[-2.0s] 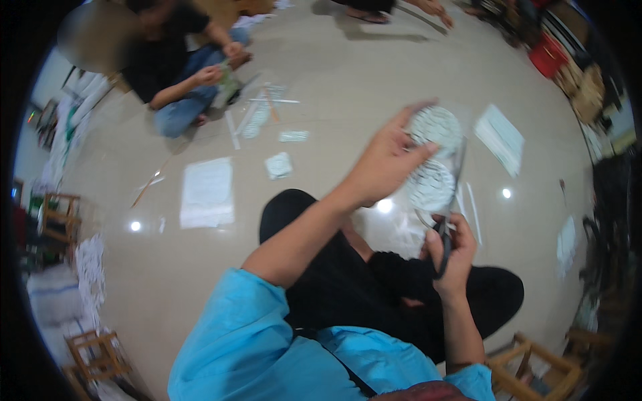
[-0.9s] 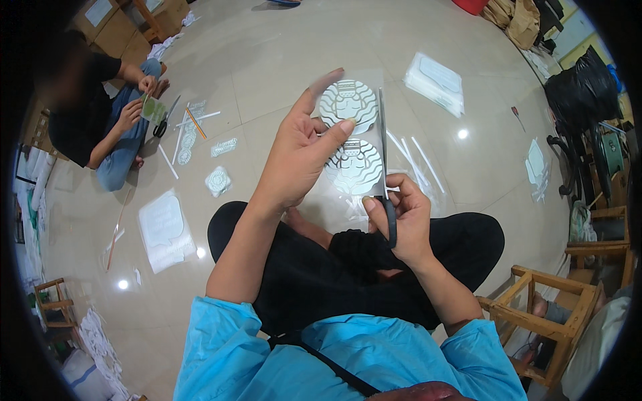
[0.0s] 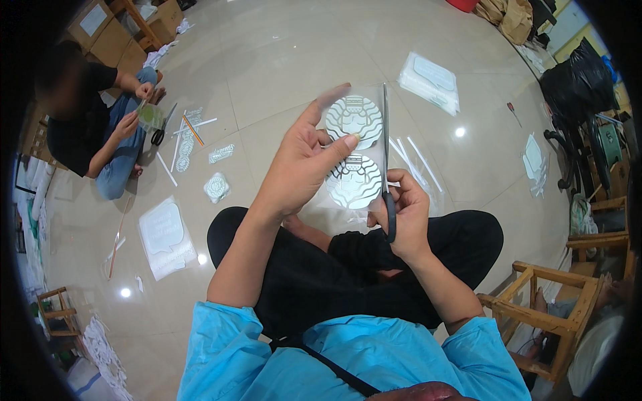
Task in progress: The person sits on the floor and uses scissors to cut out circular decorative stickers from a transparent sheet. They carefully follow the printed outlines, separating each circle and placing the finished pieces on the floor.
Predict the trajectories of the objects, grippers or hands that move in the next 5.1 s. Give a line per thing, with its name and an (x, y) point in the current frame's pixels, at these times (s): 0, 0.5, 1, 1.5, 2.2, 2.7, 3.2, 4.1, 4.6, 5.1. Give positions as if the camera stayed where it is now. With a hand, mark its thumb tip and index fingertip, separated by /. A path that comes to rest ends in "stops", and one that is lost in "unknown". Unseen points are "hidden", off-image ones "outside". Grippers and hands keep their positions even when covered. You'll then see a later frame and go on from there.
black-handled scissors: (386, 186) (391, 182) (412, 175) (429, 150) (440, 161) (429, 163) (359, 202) (370, 198) (370, 197) (376, 194)
clear sheet with round patterned stickers: (355, 150) (360, 158) (374, 175) (375, 197) (377, 142) (350, 147) (284, 119) (292, 122) (297, 124) (304, 129)
left hand: (359, 140)/(348, 95) (364, 148)/(356, 103) (379, 164)/(376, 115) (377, 186)/(381, 171) (386, 161)/(397, 164) (377, 143)/(379, 117) (295, 100)/(318, 80) unknown
right hand: (367, 196)/(374, 182) (374, 192)/(380, 176) (395, 184)/(398, 174) (419, 161)/(418, 148) (413, 163)/(430, 149) (397, 174)/(416, 151) (341, 221)/(349, 195) (348, 215)/(356, 190) (348, 215)/(356, 192) (352, 211)/(361, 189)

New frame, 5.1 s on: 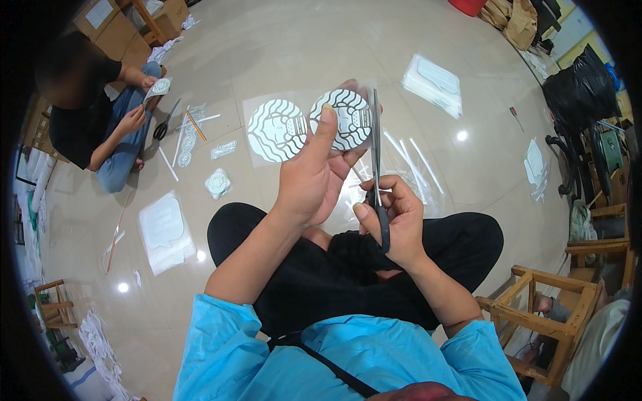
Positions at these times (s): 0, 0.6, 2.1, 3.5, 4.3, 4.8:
black-handled scissors: (378, 192) (383, 188) (429, 165) (370, 199) stops
clear sheet with round patterned stickers: (309, 124) (320, 132) (358, 147) (313, 94) (315, 96) (320, 97)
left hand: (324, 103)/(351, 88) (341, 113)/(364, 96) (381, 162)/(373, 155) (316, 99)/(317, 82) (320, 99)/(321, 81) (326, 104)/(323, 79)
right hand: (354, 208)/(363, 187) (362, 203)/(370, 184) (399, 171)/(417, 150) (351, 213)/(357, 193) stops

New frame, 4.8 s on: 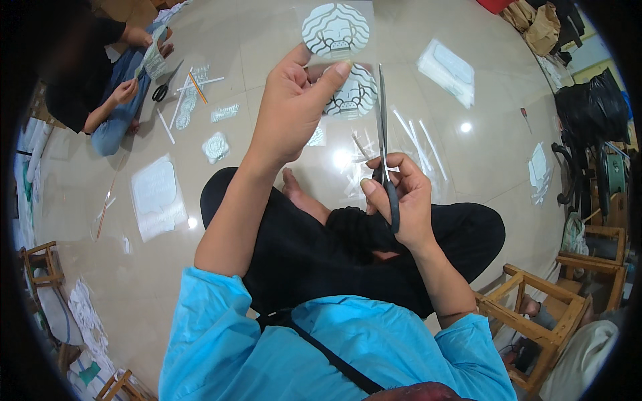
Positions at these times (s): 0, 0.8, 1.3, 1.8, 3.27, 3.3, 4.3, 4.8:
black-handled scissors: (384, 173) (386, 172) (386, 171) (390, 172) (397, 175) (396, 174) (398, 166) (402, 166)
clear sheet with round patterned stickers: (342, 60) (349, 68) (345, 71) (354, 78) (369, 99) (369, 99) (374, 101) (379, 104)
left hand: (349, 67)/(347, 43) (356, 74)/(355, 50) (351, 66)/(340, 40) (358, 74)/(347, 48) (375, 93)/(369, 68) (375, 93)/(370, 68) (380, 95)/(377, 70) (385, 101)/(383, 76)
right hand: (363, 184)/(371, 166) (366, 180)/(374, 165) (365, 182)/(373, 165) (368, 181)/(376, 164) (373, 186)/(383, 168) (373, 185)/(383, 167) (376, 176)/(387, 160) (378, 173)/(390, 160)

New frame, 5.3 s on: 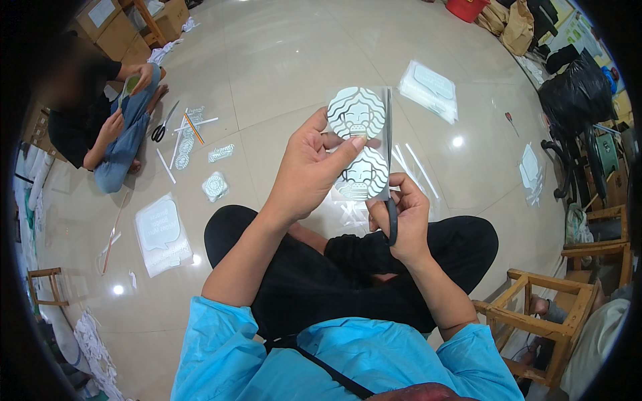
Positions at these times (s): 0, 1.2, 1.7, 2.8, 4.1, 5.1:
black-handled scissors: (389, 190) (399, 185) (438, 157) (416, 170) (370, 196) (372, 195)
clear sheet with round patterned stickers: (358, 143) (372, 162) (378, 166) (341, 114) hidden (352, 123)
left hand: (363, 139)/(362, 115) (377, 158)/(375, 129) (384, 166)/(379, 142) (317, 109)/(341, 94) unknown
right hand: (367, 200)/(376, 186) (384, 195)/(388, 178) (420, 167)/(423, 154) (394, 176)/(402, 163) (353, 218)/(358, 197) (354, 214)/(360, 195)

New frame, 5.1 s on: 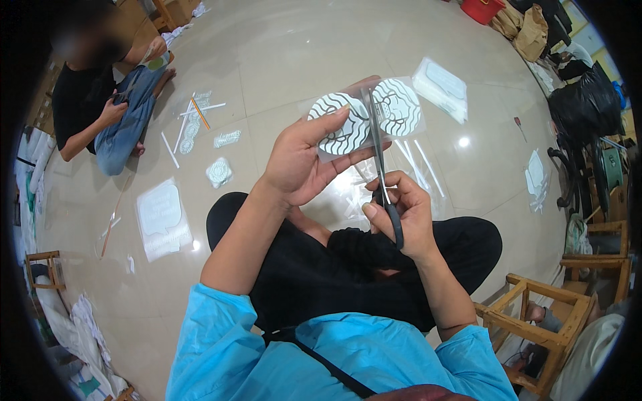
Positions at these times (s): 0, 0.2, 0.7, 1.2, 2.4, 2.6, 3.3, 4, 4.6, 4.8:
black-handled scissors: (382, 189) (383, 190) (386, 187) (391, 185) (471, 178) (469, 171) (439, 167) (436, 169) stops
clear sheet with round patterned stickers: (368, 115) (368, 116) (376, 124) (386, 133) (231, 102) (203, 140) (215, 170) (203, 174) (218, 173) (218, 173)
left hand: (338, 105)/(367, 97) (340, 106)/(369, 97) (348, 116)/(374, 109) (360, 124)/(383, 117) (231, 98)/(232, 94) (202, 133)/(202, 130) (214, 167)/(206, 165) (202, 174)/(202, 171) (213, 180)/(210, 181) (214, 181)/(209, 182)
right hand: (363, 208)/(370, 189) (363, 208)/(371, 190) (366, 206)/(374, 190) (371, 201)/(378, 187) (460, 187)/(450, 169) (461, 179)/(450, 168) (431, 172)/(426, 166) (428, 171)/(423, 167) stops

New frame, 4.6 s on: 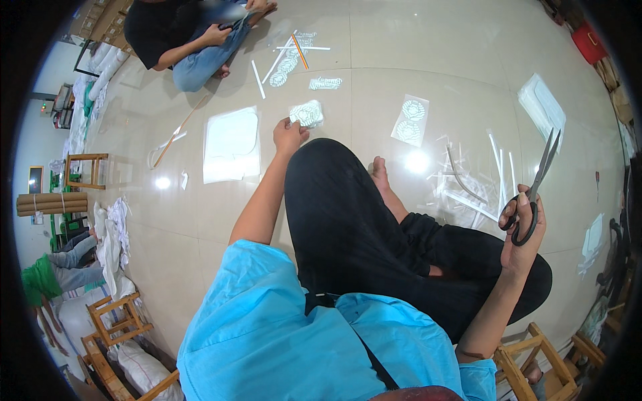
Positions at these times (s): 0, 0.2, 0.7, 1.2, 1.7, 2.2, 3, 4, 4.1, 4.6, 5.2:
black-handled scissors: (531, 194) (529, 194) (529, 194) (533, 197) (527, 201) (517, 197) (521, 198) (509, 200) (495, 201) (486, 204) (484, 206)
clear sheet with round patterned stickers: (410, 120) (410, 120) (410, 120) (410, 120) (410, 120) (406, 124) (507, 176) (494, 100) (487, 89) (491, 90) (499, 96)
left hand: (298, 120)/(294, 120) (300, 122)/(293, 121) (322, 107)/(310, 100) (424, 122)/(402, 99) (416, 128)/(389, 104) (416, 125)/(389, 105) (514, 178)/(516, 155) (498, 110)/(494, 93) (493, 98)/(489, 82) stops
right hand: (523, 194)/(518, 187) (523, 194)/(517, 187) (520, 194)/(518, 188) (522, 195)/(522, 190) (515, 199)/(518, 191) (504, 195)/(508, 188) (502, 196)/(516, 184) (495, 203)/(501, 191) (479, 208)/(484, 195) (468, 210)/(474, 195) (465, 213)/(473, 197)

